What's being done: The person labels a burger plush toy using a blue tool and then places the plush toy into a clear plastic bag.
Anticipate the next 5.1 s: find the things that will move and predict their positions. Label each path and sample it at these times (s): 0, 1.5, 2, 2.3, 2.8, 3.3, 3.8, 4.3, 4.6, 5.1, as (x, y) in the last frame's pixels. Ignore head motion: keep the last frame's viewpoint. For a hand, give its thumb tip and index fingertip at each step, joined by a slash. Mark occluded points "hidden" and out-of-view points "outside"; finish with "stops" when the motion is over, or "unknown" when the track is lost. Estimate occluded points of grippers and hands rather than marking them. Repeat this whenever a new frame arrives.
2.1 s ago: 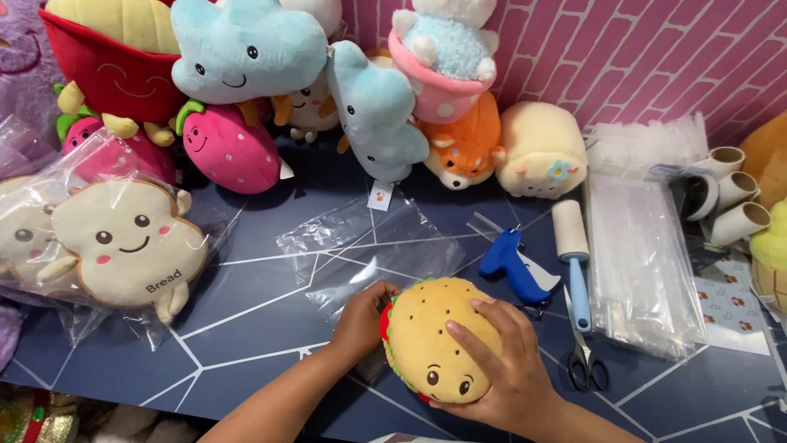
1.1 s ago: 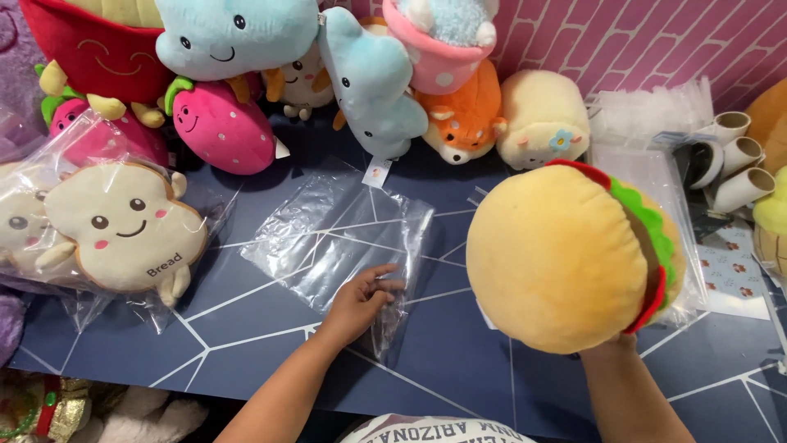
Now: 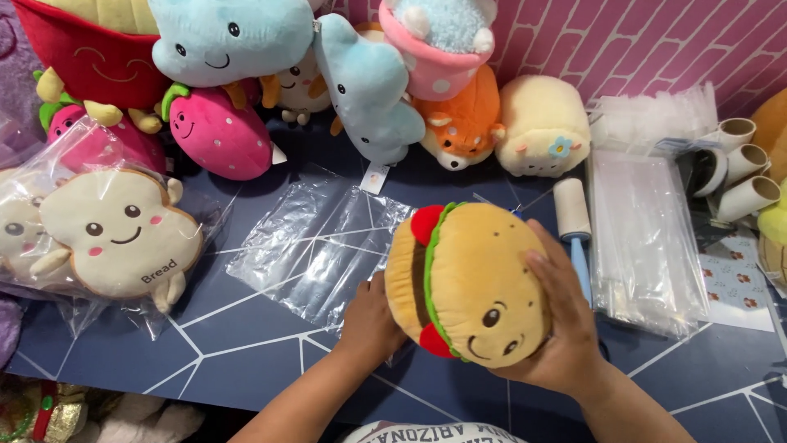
burger plush toy: (470, 285) (423, 289) (405, 280) (402, 273) (383, 264) (385, 277) (374, 259) (371, 251) (366, 249) (361, 242)
clear plastic bag: (320, 252) (351, 244) (353, 243) (364, 237) (369, 234) (357, 262) (359, 253) (368, 258) (367, 256) (374, 264)
left hand: (414, 315)/(404, 283) (378, 310)/(405, 261) (391, 314)/(422, 298) (371, 314)/(356, 288) (348, 311)/(340, 269) (384, 362)/(378, 358) (420, 325)/(429, 296) (410, 295)/(402, 247) (406, 279)/(392, 234) (346, 273)/(272, 256)
right hand: (477, 358)/(528, 257) (439, 343)/(431, 240) (419, 333)/(428, 254) (417, 330)/(431, 251) (409, 304)/(423, 242) (436, 291)/(426, 238) (414, 292)/(431, 233) (409, 293)/(416, 221) (407, 277)/(412, 225) (397, 284)/(404, 221)

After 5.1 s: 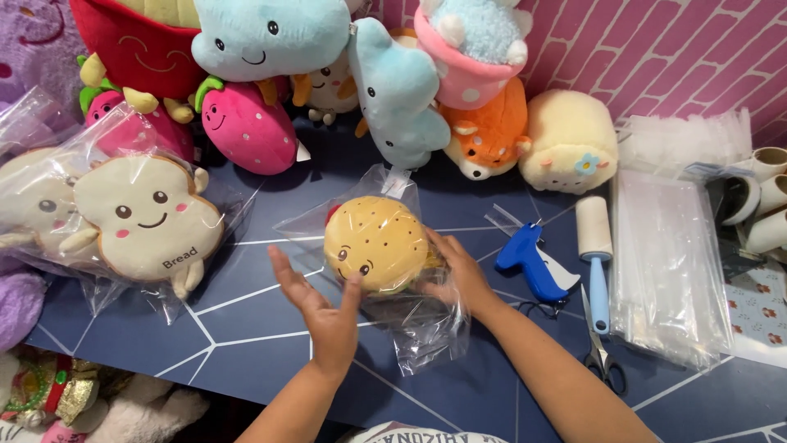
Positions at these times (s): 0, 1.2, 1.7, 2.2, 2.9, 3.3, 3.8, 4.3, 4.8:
burger plush toy: (376, 245) (374, 255) (376, 260) (372, 265) (377, 262) (370, 257) (368, 253) (367, 253) (365, 259)
clear plastic bag: (389, 268) (404, 272) (410, 272) (407, 271) (413, 263) (404, 257) (397, 258) stops
left hand: (362, 275)/(291, 253) (290, 197)/(303, 209) (331, 188)/(337, 201) (321, 209)/(331, 211) (309, 194)/(313, 199) (290, 185)/(304, 202) (291, 206)/(293, 210) (297, 282)/(300, 301) (269, 286)/(266, 293)
right hand: (411, 289)/(422, 227) (487, 249)/(509, 215) (493, 243)/(490, 240) (499, 238)/(497, 235) (508, 225)/(509, 215) (506, 277)/(483, 256) (479, 330)/(481, 322) (479, 324)/(486, 323) (496, 338)/(484, 327)

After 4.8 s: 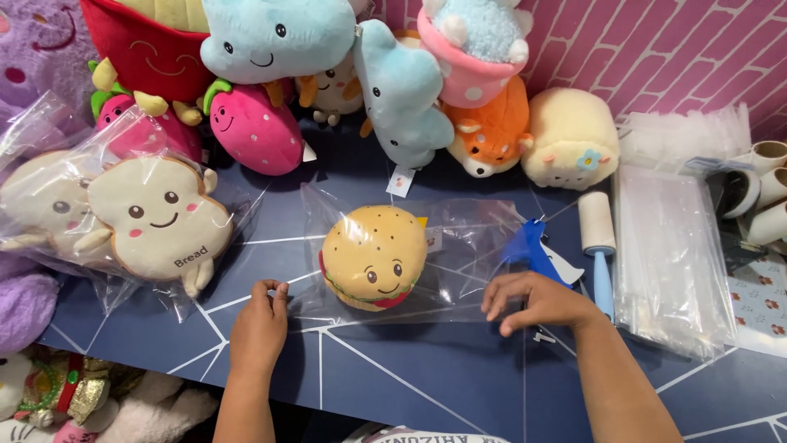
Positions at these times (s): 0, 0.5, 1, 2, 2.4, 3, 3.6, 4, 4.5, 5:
burger plush toy: (374, 257) (379, 255) (376, 256) (368, 250) (369, 249) (374, 252) (376, 253) (369, 248) (362, 251) (390, 284)
clear plastic bag: (408, 258) (413, 264) (412, 262) (411, 260) (411, 259) (413, 260) (413, 260) (408, 244) (389, 244) (392, 268)
left hand: (280, 284)/(277, 291) (401, 278)/(393, 235) (401, 275)/(394, 233) (403, 269)/(394, 230) (404, 268)/(395, 229) (409, 268)/(400, 230) (413, 266)/(402, 227) (404, 252)/(380, 216) (359, 205)/(332, 199) (351, 225)/(344, 241)
right hand: (506, 332)/(493, 322) (442, 291)/(435, 246) (433, 300)/(426, 260) (435, 294)/(431, 289) (430, 286)/(420, 255) (419, 300)/(424, 294) (415, 299)/(421, 291) (482, 239)/(457, 260) (463, 242)/(482, 218) (443, 260)/(456, 227)

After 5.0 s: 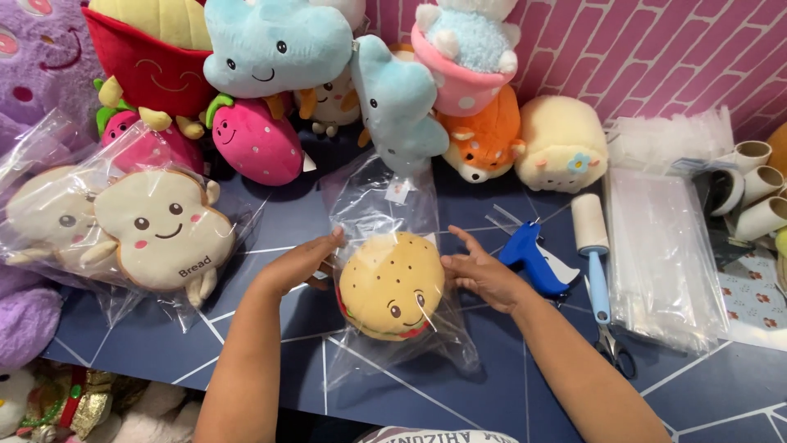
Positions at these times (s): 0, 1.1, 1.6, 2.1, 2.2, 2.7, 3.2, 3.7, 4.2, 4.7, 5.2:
burger plush toy: (390, 285) (395, 282) (397, 196) (401, 238) (399, 230) stops
clear plastic bag: (391, 271) (390, 262) (395, 177) (410, 285) (409, 293) (404, 278) (403, 276) (407, 272) stops
left hand: (351, 229)/(344, 246) (326, 205)/(326, 198) (293, 158)/(304, 152) (344, 348)/(353, 345) (349, 357)/(354, 354) (348, 368)/(356, 365) (341, 365)/(348, 360) (352, 371)/(340, 342) (325, 305)/(330, 309) (325, 321)/(340, 317) (330, 324)/(337, 309)
right hand: (441, 261)/(452, 230) (451, 209)/(451, 193) (491, 152)/(486, 137) (495, 320)/(482, 316) (496, 328)/(478, 324) (484, 345)/(475, 341) (500, 343)/(496, 331) (481, 311)/(480, 296) (496, 294)/(491, 290) (490, 307)/(488, 295) (486, 318)/(488, 300)

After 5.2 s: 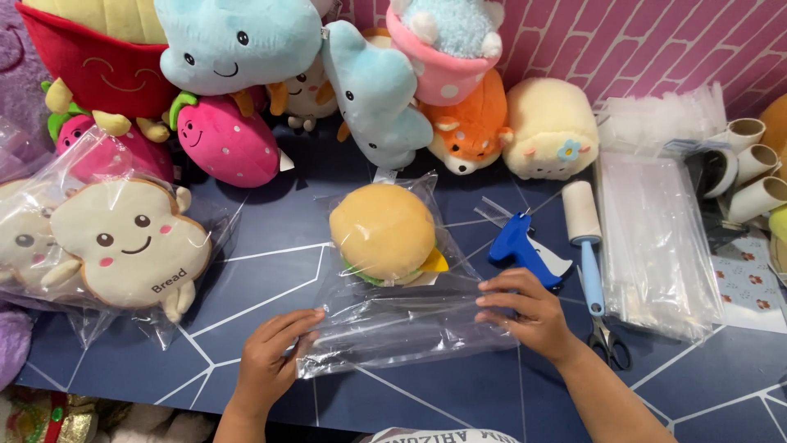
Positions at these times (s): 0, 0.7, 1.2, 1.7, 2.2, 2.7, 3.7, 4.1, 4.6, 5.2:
clear plastic bag: (397, 277) (390, 260) stops
left hand: (316, 334)/(322, 318) (318, 339)/(333, 329) (312, 330)/(299, 326) (339, 359)/(324, 326) (323, 341)/(324, 339) (319, 343)/(321, 339) (323, 323)/(335, 321) (324, 324)/(332, 313) (326, 333)/(337, 326) (338, 333)/(337, 321)
right hand: (478, 318)/(479, 300) (494, 308)/(477, 303) (499, 304)/(513, 290) (479, 320)/(484, 295) (494, 298)/(483, 293) (490, 315)/(483, 302) (483, 297)/(473, 298) (487, 299)/(468, 305) (482, 299)/(462, 296) (478, 301)/(465, 287)

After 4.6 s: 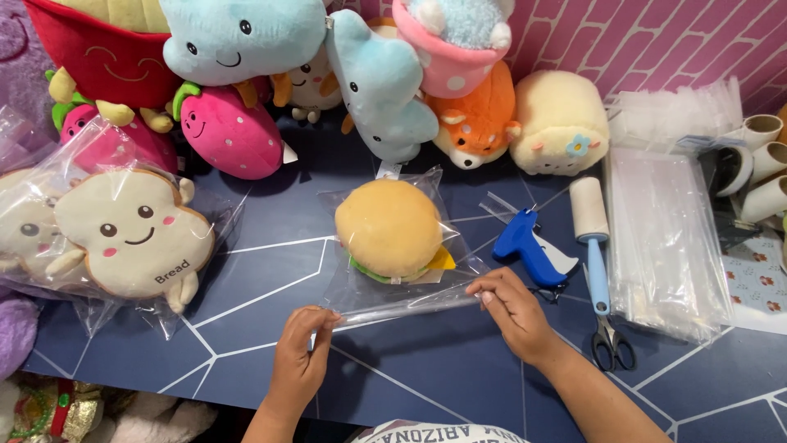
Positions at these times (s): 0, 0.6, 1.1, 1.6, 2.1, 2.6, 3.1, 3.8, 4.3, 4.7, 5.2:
left hand: (328, 326)/(339, 319) (340, 327)/(339, 315) (328, 326)/(332, 310) (400, 331)/(408, 318) (409, 308)/(411, 308) (404, 305)/(412, 300) (400, 304)/(408, 305) (401, 303)/(409, 305) (397, 304)/(403, 304) stops
right hand: (486, 296)/(466, 292) (482, 297)/(469, 283) (483, 295)/(469, 285) (485, 295)/(467, 287) (444, 302)/(443, 297) (429, 306)/(429, 295) outside (742, 195)/(730, 218) (765, 223)/(766, 227) (739, 230)/(727, 254) (742, 227)/(747, 256)

